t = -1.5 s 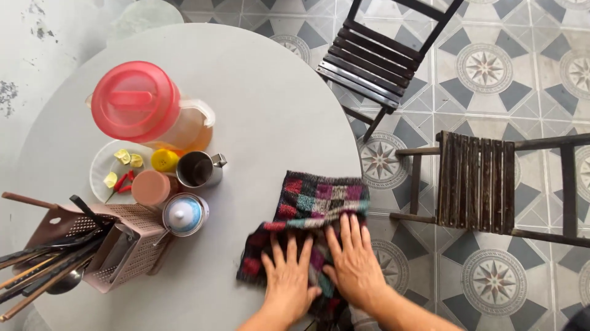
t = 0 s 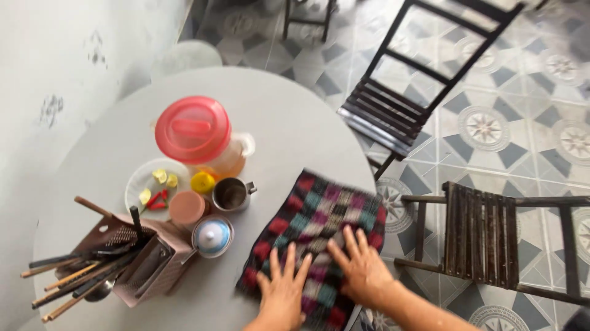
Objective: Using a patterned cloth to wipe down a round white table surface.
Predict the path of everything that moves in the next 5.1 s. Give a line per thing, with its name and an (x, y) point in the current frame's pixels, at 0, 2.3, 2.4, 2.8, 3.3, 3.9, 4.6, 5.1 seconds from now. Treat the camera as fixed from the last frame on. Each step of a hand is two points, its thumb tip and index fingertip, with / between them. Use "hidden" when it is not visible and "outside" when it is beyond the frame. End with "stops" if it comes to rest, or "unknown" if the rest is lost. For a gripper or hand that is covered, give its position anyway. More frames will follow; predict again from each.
multicolored checkered cloth: (313, 246) (248, 306) (236, 310) (240, 313) (296, 166) (286, 149) outside outside
left hand: (302, 319)/(307, 255) outside/(245, 318) outside/(236, 323) outside/(250, 300) (305, 202)/(302, 147) (288, 187)/(282, 136) outside outside/(212, 315)

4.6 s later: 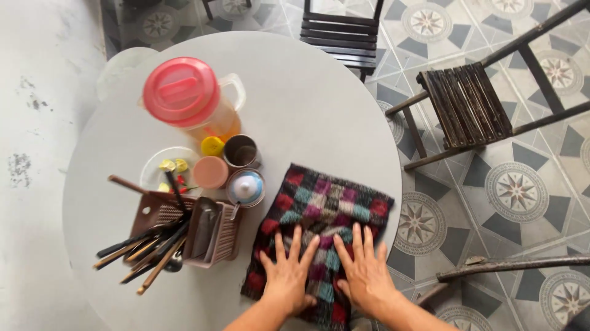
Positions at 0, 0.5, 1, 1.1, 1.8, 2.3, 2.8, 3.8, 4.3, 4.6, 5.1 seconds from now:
multicolored checkered cloth: (318, 244) (307, 225) (303, 102) (300, 89) (329, 116) (285, 281) (307, 236) (329, 91) (310, 230) (252, 317) (306, 211)
left hand: (314, 304)/(313, 235) (315, 265)/(306, 207) (326, 126)/(297, 87) (324, 114)/(294, 77) (341, 156)/(331, 113) outside/(283, 291) (310, 274)/(308, 220) (346, 120)/(333, 81) (295, 294)/(307, 234) outside/(245, 327) (306, 261)/(305, 197)
right hand: (337, 282)/(340, 237) (321, 254)/(323, 207) (326, 121)/(308, 87) (324, 110)/(304, 75) (342, 147)/(350, 112) outside/(315, 278) (314, 273)/(331, 219) (349, 118)/(350, 79) (309, 287)/(329, 237) outside/(280, 319) (307, 243)/(325, 188)

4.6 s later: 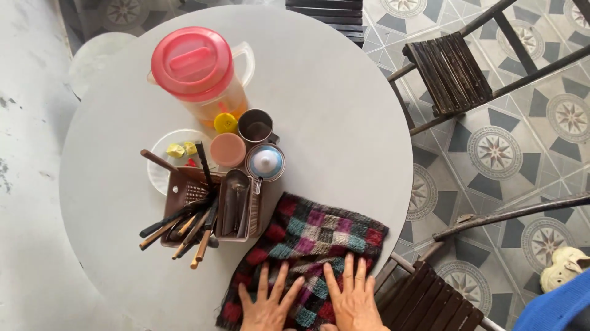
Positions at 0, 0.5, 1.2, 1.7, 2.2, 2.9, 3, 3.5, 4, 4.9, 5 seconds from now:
multicolored checkered cloth: (304, 267) (337, 165) (343, 98) (313, 250) (220, 294) (317, 260) (328, 215) (317, 94) (314, 120) (350, 182) (344, 151)
left hand: outside/(300, 277) (346, 208)/(334, 154) (353, 149)/(341, 96) outside/(317, 258) (229, 325)/(209, 286) (332, 301)/(323, 251) (338, 260)/(334, 209) (334, 121)/(317, 81) (337, 164)/(315, 121) (384, 227)/(352, 177) (379, 188)/(341, 146)
right hand: (325, 330)/(332, 262) (343, 194)/(350, 144) (350, 138)/(355, 88) (323, 322)/(332, 249) (249, 327)/(221, 275) (333, 302)/(336, 259) (343, 249)/(349, 216) (328, 118)/(327, 84) (333, 159)/(329, 124) (381, 216)/(367, 178) (374, 179)/(354, 146)

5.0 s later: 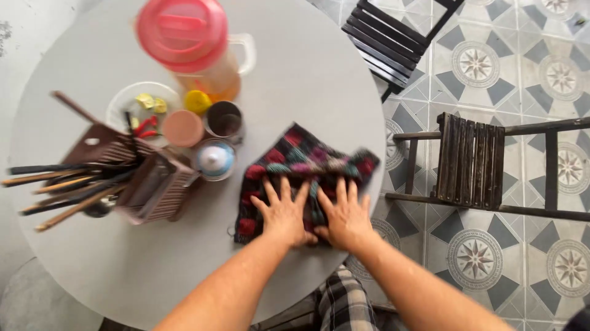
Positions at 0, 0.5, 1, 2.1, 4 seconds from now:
multicolored checkered cloth: (306, 187) (311, 140) (325, 97) outside outside
left hand: (314, 243)/(307, 180) (340, 185)/(307, 135) (340, 147)/(326, 109) (389, 171)/(337, 135) (357, 126)/(305, 100)
right hand: (318, 231)/(320, 187) (334, 178)/(321, 140) (333, 146)/(328, 106) (280, 40)/(273, 3) outside

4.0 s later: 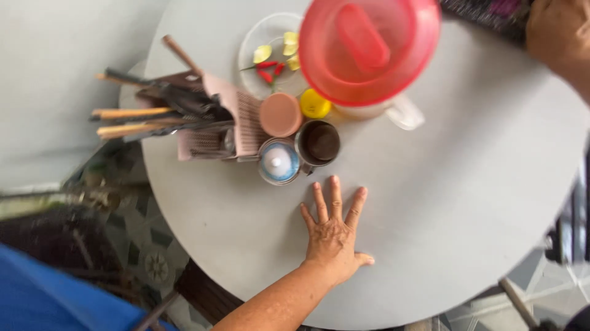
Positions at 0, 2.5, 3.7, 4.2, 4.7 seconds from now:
multicolored checkered cloth: (493, 17) (540, 48) (408, 261) (449, 162) (483, 79)
left hand: (372, 265)/(364, 188) (391, 255)/(377, 180) (363, 264)/(380, 229) (358, 203)/(344, 170) (364, 204)/(351, 169)
right hand: (526, 40)/(544, 32) (570, 45)/(569, 42) (371, 251)/(388, 214) unknown

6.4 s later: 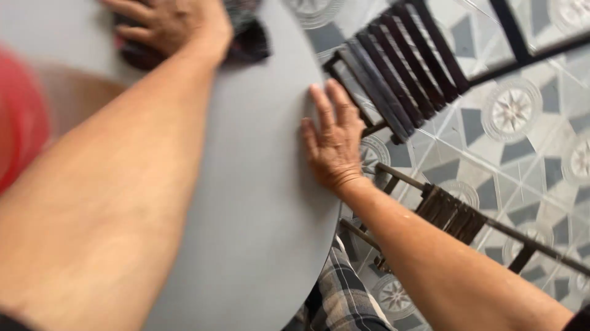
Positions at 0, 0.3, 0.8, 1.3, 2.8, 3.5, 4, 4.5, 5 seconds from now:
multicolored checkered cloth: (249, 151) (241, 66) outside outside outside outside (218, 154) (252, 272) outside
right hand: (306, 121)/(317, 84) (343, 118)/(356, 93) (334, 315)/(364, 294) outside/(344, 311) outside outside (228, 141)/(237, 115) (243, 313)/(240, 273) outside

